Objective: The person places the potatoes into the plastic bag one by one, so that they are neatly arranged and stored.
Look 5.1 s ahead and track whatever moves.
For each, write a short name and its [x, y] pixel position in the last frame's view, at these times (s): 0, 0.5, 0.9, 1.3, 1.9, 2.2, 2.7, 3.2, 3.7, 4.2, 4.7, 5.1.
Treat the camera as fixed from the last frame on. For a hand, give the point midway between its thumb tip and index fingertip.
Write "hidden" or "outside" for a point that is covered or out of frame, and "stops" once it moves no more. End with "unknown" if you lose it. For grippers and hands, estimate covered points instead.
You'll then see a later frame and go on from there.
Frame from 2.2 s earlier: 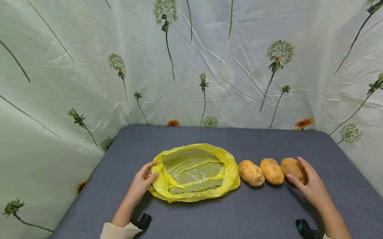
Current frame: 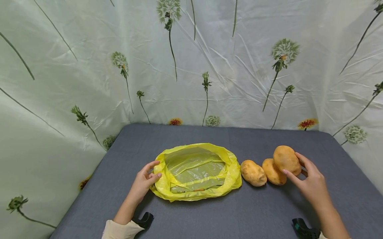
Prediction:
yellow-brown potato: [287, 161] [269, 154] [252, 153] [238, 153] [219, 157] [210, 160] [200, 164] [192, 167] [186, 170] [181, 171] [177, 173] [178, 173]
right hand: [290, 164] [271, 158] [254, 156] [239, 156] [219, 160] [210, 163] [198, 168] [191, 170] [183, 171] [178, 173] stops

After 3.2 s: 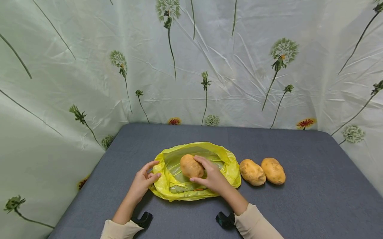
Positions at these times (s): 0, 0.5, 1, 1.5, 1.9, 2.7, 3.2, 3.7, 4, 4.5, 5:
yellow-brown potato: [191, 167] [185, 169] [180, 171] [176, 172] stops
right hand: [190, 170] [182, 171] [177, 173] [174, 174] [175, 172] [187, 167] [203, 164] [220, 161] [229, 160] [247, 159] [264, 160]

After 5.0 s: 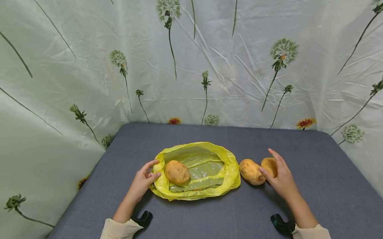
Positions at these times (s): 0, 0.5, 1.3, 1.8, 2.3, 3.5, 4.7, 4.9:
yellow-brown potato: [271, 168] [271, 168] [272, 170] [272, 169] [273, 170] [270, 161] [240, 154] [233, 155]
right hand: [264, 160] [273, 162] [273, 165] [272, 165] [273, 165] [270, 158] [238, 153] [231, 154]

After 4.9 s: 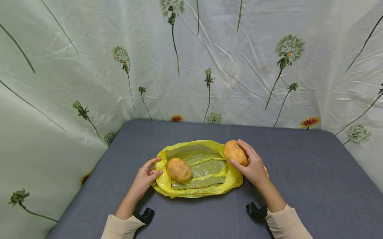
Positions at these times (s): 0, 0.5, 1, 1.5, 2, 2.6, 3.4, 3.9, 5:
yellow-brown potato: [236, 154] [217, 158] [206, 160] [200, 163] [197, 167] stops
right hand: [233, 152] [214, 156] [201, 158] [196, 160] [192, 164] [193, 163] [203, 159] [218, 159] [249, 162]

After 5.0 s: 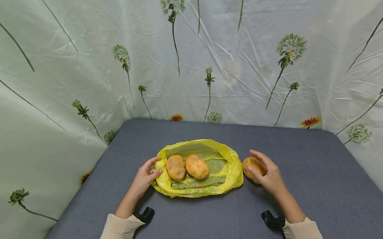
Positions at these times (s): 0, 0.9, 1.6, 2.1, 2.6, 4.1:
yellow-brown potato: [254, 170] [255, 170] [256, 170] [256, 168] [254, 164] [219, 159]
right hand: [250, 162] [257, 165] [257, 166] [258, 164] [256, 162] [219, 156]

